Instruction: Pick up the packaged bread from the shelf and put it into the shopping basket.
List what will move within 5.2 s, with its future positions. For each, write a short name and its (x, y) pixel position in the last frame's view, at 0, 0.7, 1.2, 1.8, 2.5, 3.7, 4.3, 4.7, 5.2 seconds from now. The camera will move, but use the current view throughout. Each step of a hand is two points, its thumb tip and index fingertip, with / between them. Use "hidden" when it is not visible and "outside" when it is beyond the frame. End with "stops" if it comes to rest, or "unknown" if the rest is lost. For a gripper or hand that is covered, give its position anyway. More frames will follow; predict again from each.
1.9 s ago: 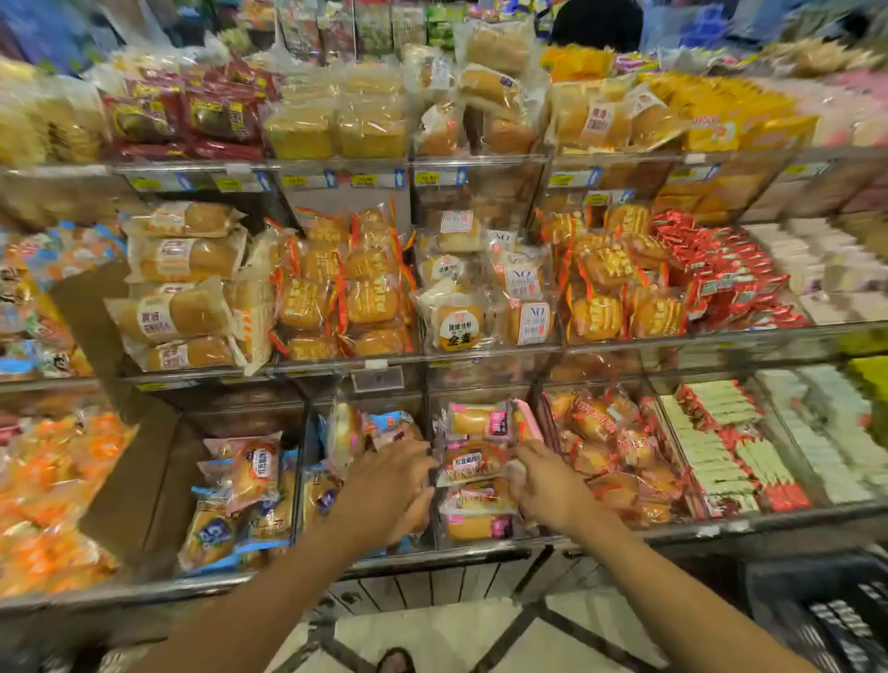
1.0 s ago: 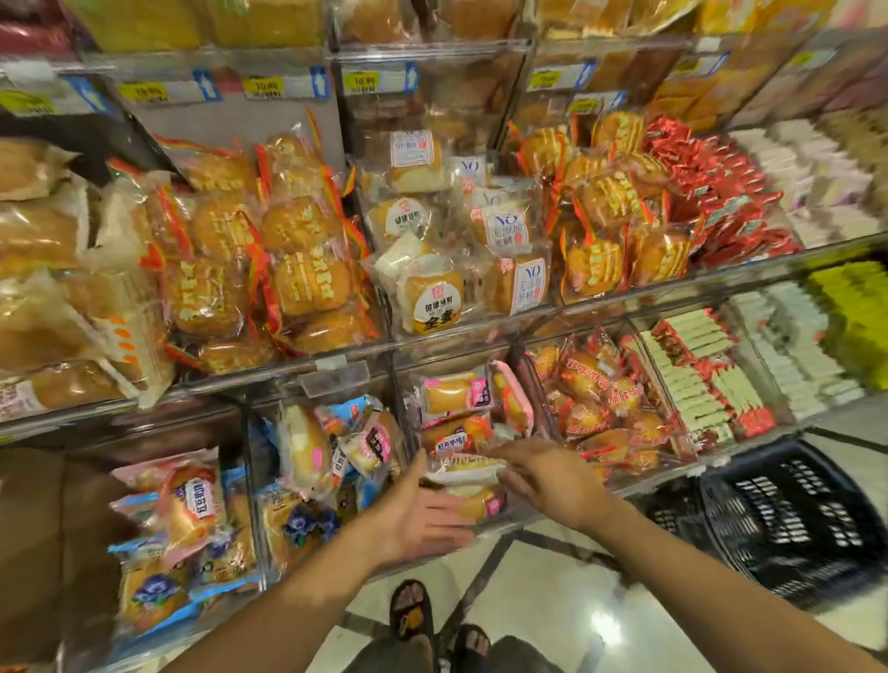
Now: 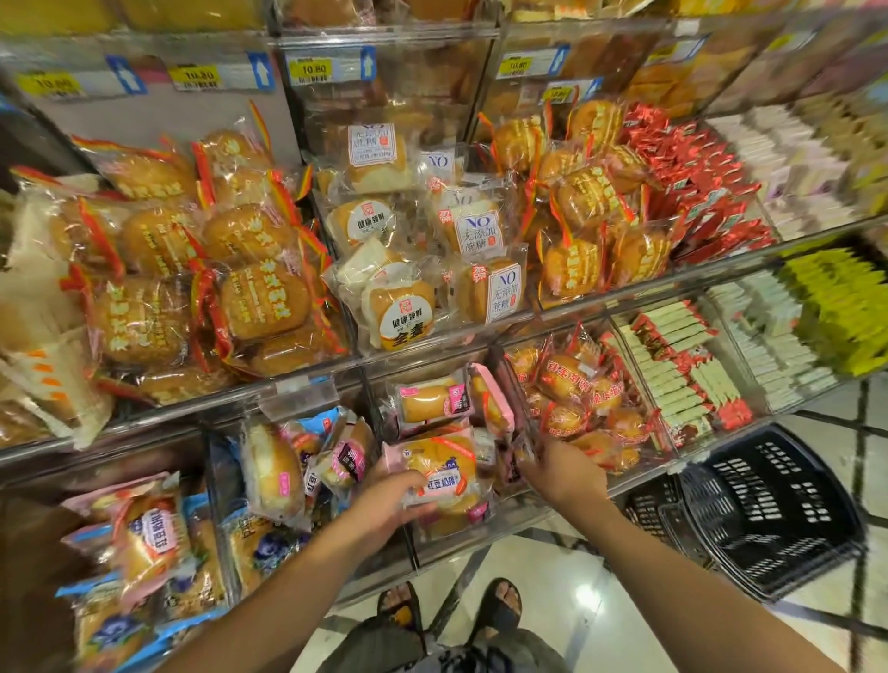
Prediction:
orange-wrapped red bean bread: (436, 470) (436, 477) (480, 470) (760, 488) (840, 482) (709, 483) (815, 483) outside outside
pink-label bread roll packet: hidden (498, 479) (572, 473) (852, 520) outside (675, 530) (696, 530) (713, 529) (713, 529)
left hand: (431, 484)/(429, 468) (436, 472)/(422, 460) (489, 458)/(464, 435) (784, 480)/(709, 437) (828, 481)/(822, 477) (699, 485)/(684, 481) (823, 482)/(799, 476) outside (880, 388)/(868, 371)
right hand: (519, 461)/(541, 460) (513, 488)/(509, 476) (608, 471)/(594, 465) outside/(885, 530) outside (686, 534)/(687, 546) (828, 500)/(814, 498) outside outside

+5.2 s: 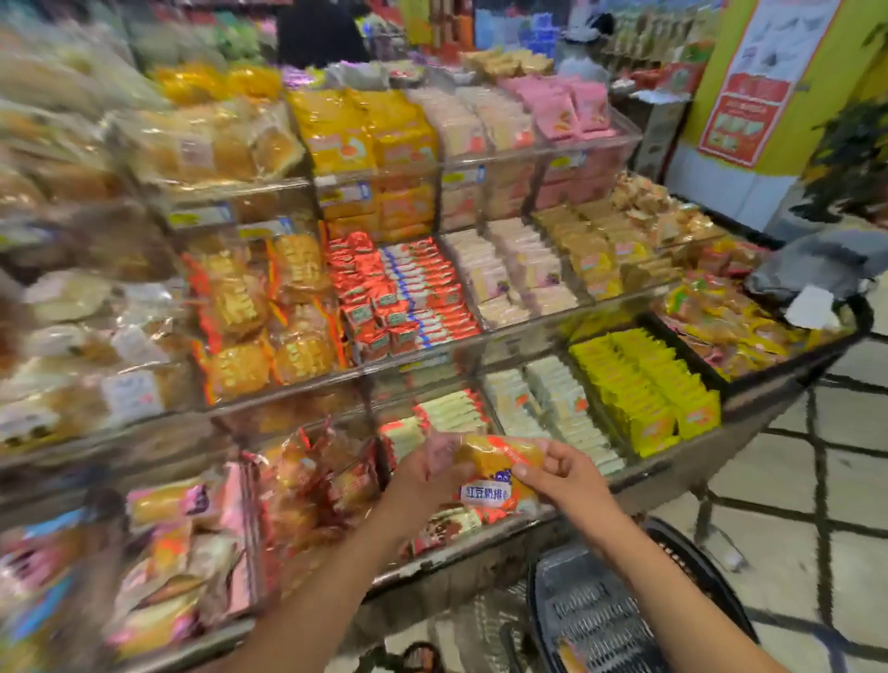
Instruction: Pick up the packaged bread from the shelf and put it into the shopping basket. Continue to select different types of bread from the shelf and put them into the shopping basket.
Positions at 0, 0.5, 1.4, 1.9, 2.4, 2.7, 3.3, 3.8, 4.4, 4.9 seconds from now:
orange-wrapped red bean bread: (486, 472) outside hidden hidden outside outside outside outside outside hidden
left hand: (470, 468)/(471, 450) outside unknown
right hand: (519, 477)/(516, 454) outside outside outside outside outside outside outside unknown

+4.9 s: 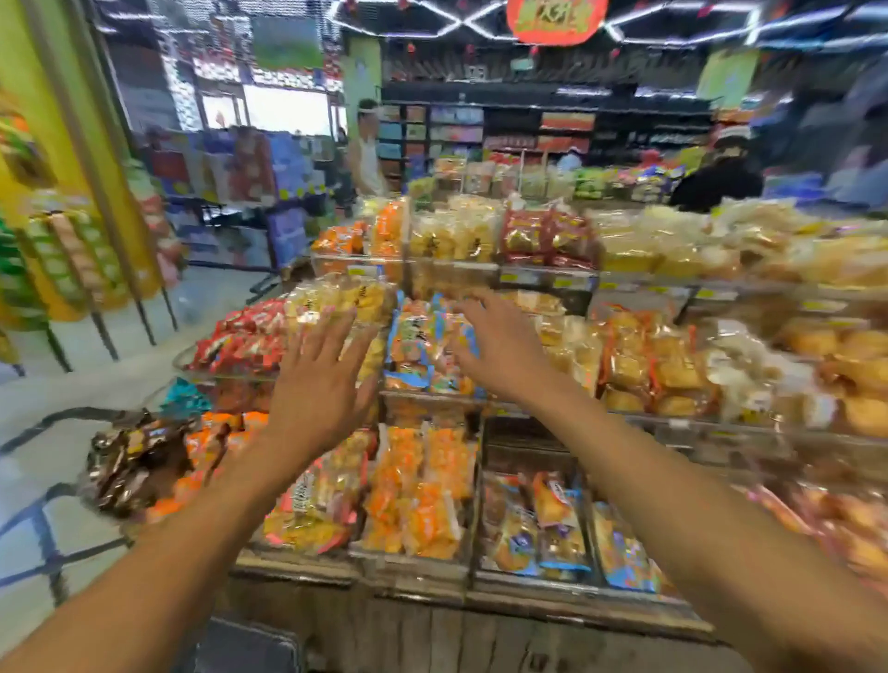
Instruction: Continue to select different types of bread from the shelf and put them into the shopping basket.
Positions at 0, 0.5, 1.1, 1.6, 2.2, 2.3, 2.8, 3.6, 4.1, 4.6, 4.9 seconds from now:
pink-label bread roll packet: hidden (765, 590) (765, 590) (765, 590) (759, 581) (767, 573) (806, 530) (756, 533) (744, 531) (733, 517) (669, 517)
orange-wrapped red bean bread: hidden (737, 542) (737, 542) (737, 542) (737, 542) (737, 542) (737, 542) (732, 534) (726, 533) (785, 500) (749, 481)
left hand: (377, 375)/(370, 334) (805, 425)/(800, 377) (850, 465)/(846, 438) (753, 531)/(757, 510) (749, 536)/(740, 523) (748, 535)/(741, 522) (763, 490)/(747, 509) (752, 513)/(731, 528) (739, 514)/(727, 522) (728, 498)/(709, 501) (672, 503)/(648, 508)
right hand: (453, 344)/(455, 308) outside outside (805, 546)/(795, 543) (792, 586)/(779, 574) (798, 586)/(789, 574) (834, 519)/(824, 520) (759, 519)/(766, 533) (742, 531)/(753, 537) (811, 496)/(806, 495) (777, 472)/(761, 476)

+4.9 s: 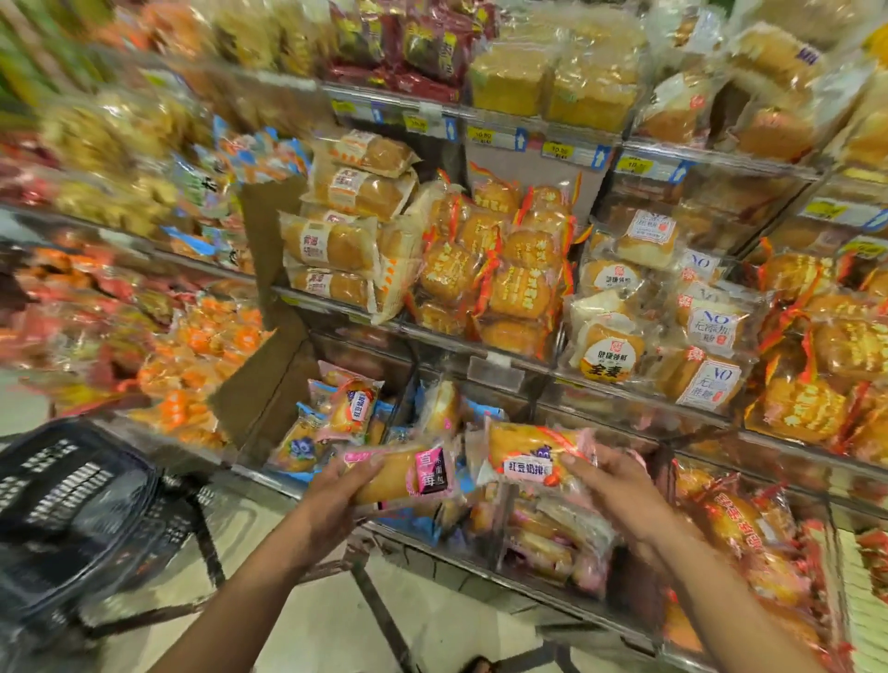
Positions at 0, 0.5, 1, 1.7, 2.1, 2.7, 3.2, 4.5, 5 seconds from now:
pink-label bread roll packet: (400, 475) (87, 559) outside outside outside outside outside (291, 625) outside
orange-wrapped red bean bread: (534, 457) (209, 473) outside (5, 495) (81, 545) (50, 544) outside hidden hidden
left hand: (389, 464)/(388, 456) outside/(45, 557) outside outside outside outside outside (215, 634)/(274, 567) outside
right hand: (561, 458)/(553, 455) (220, 463)/(234, 458) outside (15, 494)/(27, 491) (89, 541)/(99, 536) (72, 540)/(65, 539) outside outside/(249, 658) outside

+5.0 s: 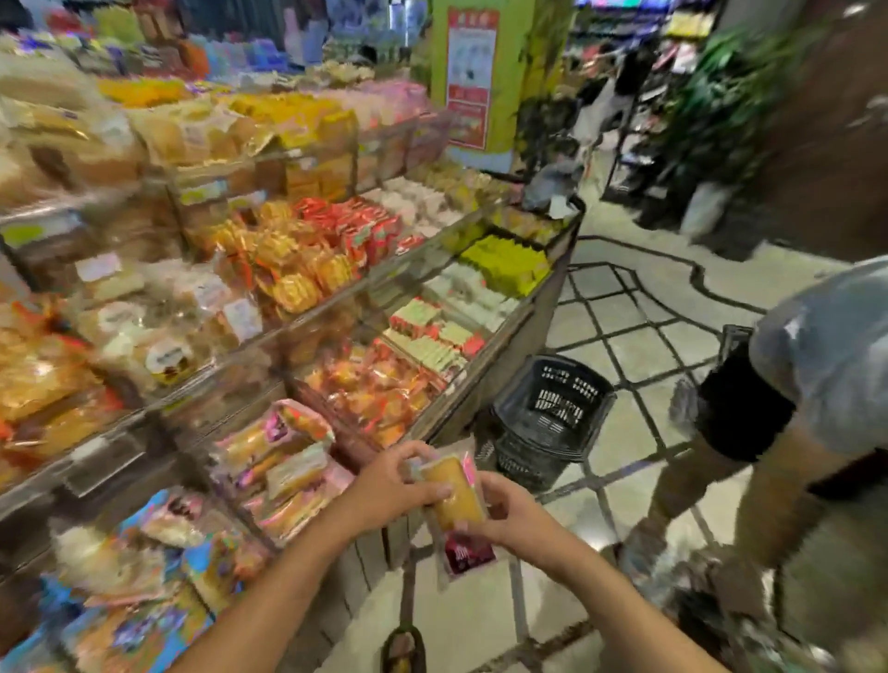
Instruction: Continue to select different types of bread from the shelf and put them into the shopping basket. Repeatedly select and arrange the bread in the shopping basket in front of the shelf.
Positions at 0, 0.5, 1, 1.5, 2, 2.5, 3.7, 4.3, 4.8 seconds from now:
pink-label bread roll packet: (457, 511) (537, 393) (564, 370) (562, 429) (516, 473) (513, 465) (545, 295) hidden hidden
left hand: (448, 491)/(439, 466) (537, 358)/(532, 345) (572, 329)/(566, 319) (537, 380)/(531, 375) (509, 417)/(508, 403) (510, 415)/(510, 406) (543, 195)/(540, 171) (356, 216)/(333, 186) (75, 425)/(16, 385)
right hand: (453, 530)/(456, 485) (536, 376)/(544, 359) (572, 335)/(576, 336) (560, 392)/(567, 394) (521, 440)/(529, 445) (531, 438)/(532, 445) (580, 198)/(589, 181) (421, 199)/(415, 173) (186, 320)/(166, 294)

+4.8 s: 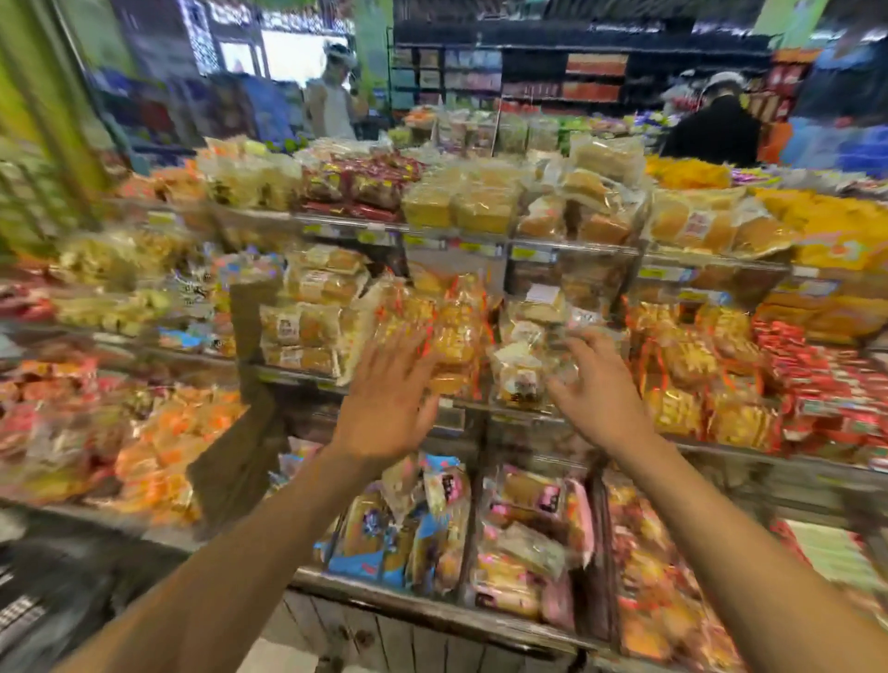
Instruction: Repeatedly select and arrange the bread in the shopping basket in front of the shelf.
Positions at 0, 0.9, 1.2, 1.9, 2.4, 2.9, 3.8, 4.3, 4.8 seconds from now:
pink-label bread roll packet: (529, 491) (529, 491) (529, 491) (521, 539) (501, 556) (468, 558) (407, 538) (466, 533) (681, 633)
pink-label bread roll packet: (530, 550) (530, 550) (530, 550) (530, 550) (530, 550) (530, 550) (513, 523) (572, 549) outside
left hand: (433, 399)/(433, 353) (471, 536)/(475, 516) (466, 549)/(471, 519) (487, 500)/(481, 502) (472, 507)/(476, 524) (462, 535)/(456, 536) (400, 524)/(400, 522) (454, 511)/(453, 497) (688, 619)/(689, 599)
right hand: (548, 380)/(554, 350) (531, 557)/(540, 525) (517, 553)/(539, 530) (534, 508)/(539, 539) (512, 525)/(530, 546) (509, 518)/(511, 523) (513, 528)/(523, 508) (606, 524)/(563, 522) outside

